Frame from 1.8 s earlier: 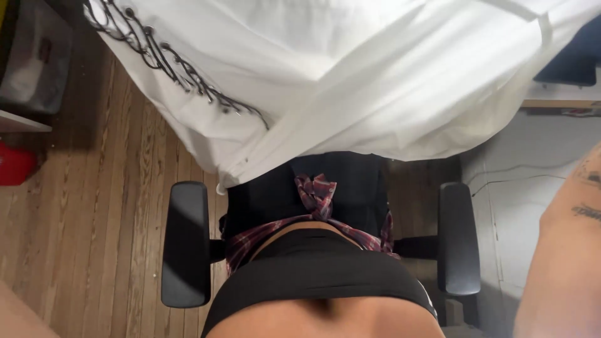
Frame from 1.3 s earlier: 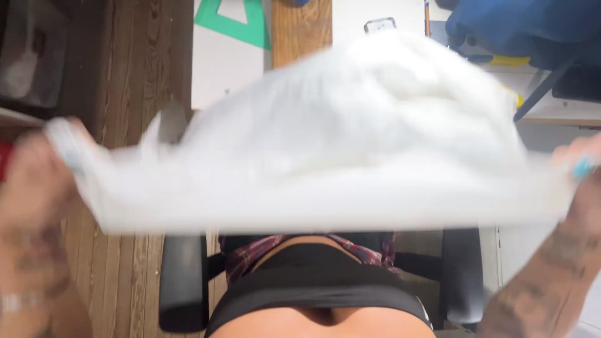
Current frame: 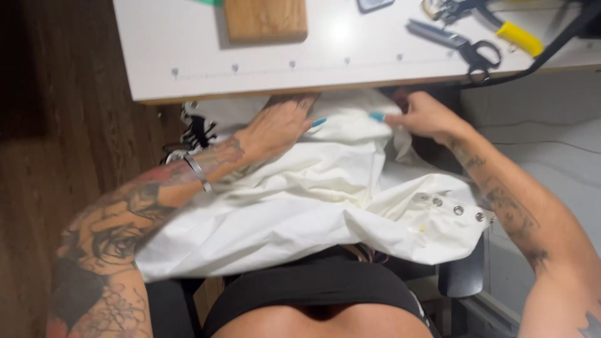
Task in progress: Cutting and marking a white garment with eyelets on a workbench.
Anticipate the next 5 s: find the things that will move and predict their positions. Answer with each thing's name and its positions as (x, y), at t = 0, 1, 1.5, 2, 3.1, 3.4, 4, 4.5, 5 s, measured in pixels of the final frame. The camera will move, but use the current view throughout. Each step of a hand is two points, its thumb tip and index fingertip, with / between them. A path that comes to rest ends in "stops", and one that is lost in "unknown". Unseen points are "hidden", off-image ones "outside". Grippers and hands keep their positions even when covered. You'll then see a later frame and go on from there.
white garment with eyelets: (315, 192) (287, 200) (310, 185) (300, 182) (245, 152) (248, 136) (263, 157) (283, 173) (269, 173)
black-handled scissors: (460, 45) (460, 45) (460, 45) (460, 45) (460, 45) (460, 45) (399, 60) (413, 46) (407, 41)
yellow-handled punch pliers: (484, 19) (484, 19) (484, 19) (484, 19) (484, 19) (484, 19) (484, 19) (457, 4) (441, 26)
small clear plastic box: (375, 4) (375, 4) (375, 4) (375, 4) (375, 4) (375, 4) (375, 4) (375, 4) outside
blue eyelet press on wooden base: (266, 19) (266, 19) (266, 19) (266, 19) outside outside outside stops
left hand: (308, 123)/(314, 100) (263, 132)/(252, 104) (228, 136)/(239, 123) (159, 106)/(162, 105) (218, 19)/outside outside (151, 92)/(164, 86) (176, 176)/(189, 175) (195, 200)/(202, 184)
right hand: (386, 120)/(392, 117) (327, 140)/(313, 122) unknown

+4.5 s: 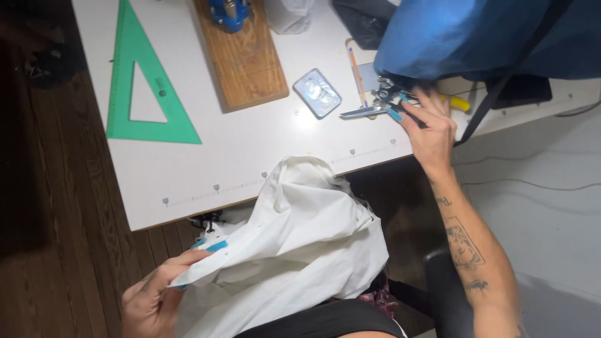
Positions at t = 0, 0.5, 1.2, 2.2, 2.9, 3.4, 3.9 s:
white garment with eyelets: (286, 249) (273, 248) (264, 249) (248, 245) (286, 254) (327, 257) (304, 257)
small clear plastic box: (317, 93) (296, 68) (318, 43) stops
mate cup with metal straw: hidden hidden hidden (182, 96) outside outside outside
left hand: (185, 272)/(198, 267) (204, 289)/(209, 270) (200, 294)/(206, 273) (208, 283)/(211, 261) (240, 283)/(250, 267) (257, 258)/(269, 248) (229, 243)/(247, 234)
right hand: (397, 115)/(403, 101) (301, 115)/(303, 79) (286, 111)/(295, 67) (166, 143)/(181, 69) (423, 337)/(425, 309) outside outside

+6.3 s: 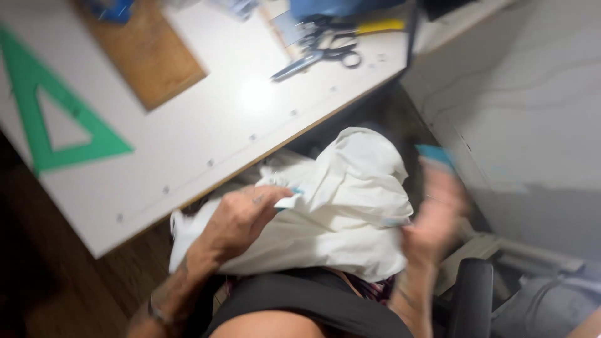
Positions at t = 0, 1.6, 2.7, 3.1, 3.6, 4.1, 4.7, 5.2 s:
white garment with eyelets: (319, 211) (249, 195) (247, 196) (247, 199) (249, 186) (240, 190) (242, 200) (247, 194)
black-handled scissors: (319, 58) (319, 58) (319, 58) (319, 58) (328, 24) (380, 17) stops
left hand: (275, 210)/(284, 195) (50, 225)/(49, 229) (181, 222)/(155, 181) (185, 223)/(160, 182) (178, 217)/(156, 178) (179, 218)/(157, 179) (184, 241)/(165, 205) (270, 229)/(268, 184)

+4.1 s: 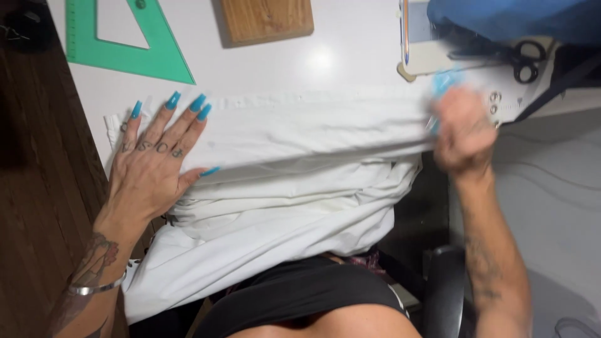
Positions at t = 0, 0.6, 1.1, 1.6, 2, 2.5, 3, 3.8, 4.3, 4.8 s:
white garment with eyelets: (286, 174) (281, 183) (291, 181) (288, 177) (290, 179) (285, 185) stops
orange and blue ballpoint pen: (406, 33) (406, 33) (406, 33) (409, 54) (429, 85) (386, 115) (368, 139) (364, 131) stops
left hand: (211, 173)/(204, 118) (195, 192)/(192, 144) (299, 228)/(318, 183) (313, 198)/(321, 158) (312, 197)/(318, 157) (317, 186)/(313, 143) (307, 181)/(314, 159) (304, 177)/(312, 165) stops
right hand: (435, 120)/(435, 94) (411, 161)/(404, 117) (424, 121)/(431, 105) (413, 67)/(429, 64) (404, 90)/(408, 105) (394, 115)/(387, 116) (371, 147)/(370, 144) (360, 145)/(364, 143) stops

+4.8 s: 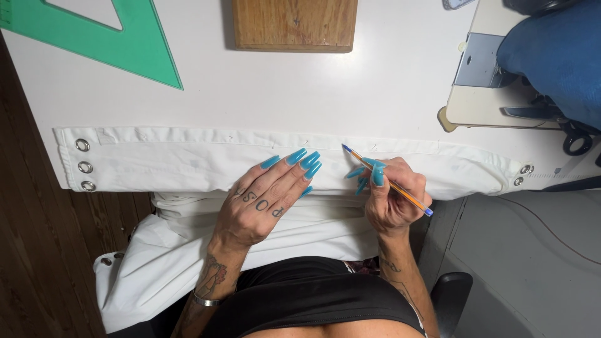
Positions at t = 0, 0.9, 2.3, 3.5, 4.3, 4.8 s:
white garment with eyelets: (272, 202) (253, 200) (257, 198) (263, 200) (289, 210) (306, 212)
orange and blue ballpoint pen: (387, 179) (341, 167) (317, 180) (449, 132) (370, 77) (370, 77)
left hand: (296, 189)/(308, 178) (277, 197)/(287, 184) (267, 189)/(273, 180) (262, 187)/(275, 180) (254, 194)/(267, 172) (239, 200)/(249, 165)
right hand: (375, 172)/(381, 170) (336, 168)/(338, 161) (300, 178)/(306, 174) (408, 140)/(437, 138) (425, 213)/(454, 181) (422, 198)/(452, 154)

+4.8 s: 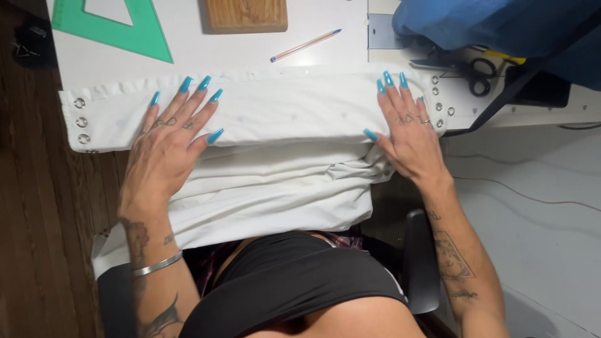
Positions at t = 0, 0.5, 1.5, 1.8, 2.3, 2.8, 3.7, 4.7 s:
white garment with eyelets: (272, 150) (273, 141) (282, 142) (273, 130) (275, 160) (260, 181) (287, 209) (282, 196)
left hand: (211, 134)/(217, 101) (213, 219)/(218, 195) (247, 211)/(244, 196) (221, 203)/(219, 203) (190, 171)/(178, 142) (130, 294)/(136, 277) (263, 289)/(266, 246) (183, 199)/(186, 185)
right hand: (371, 131)/(384, 89) (346, 213)/(344, 191) (350, 183)/(342, 173) (368, 177)/(360, 172) (337, 178)/(334, 156) (332, 189)/(325, 165) (379, 279)/(374, 277) (412, 179)/(407, 167)

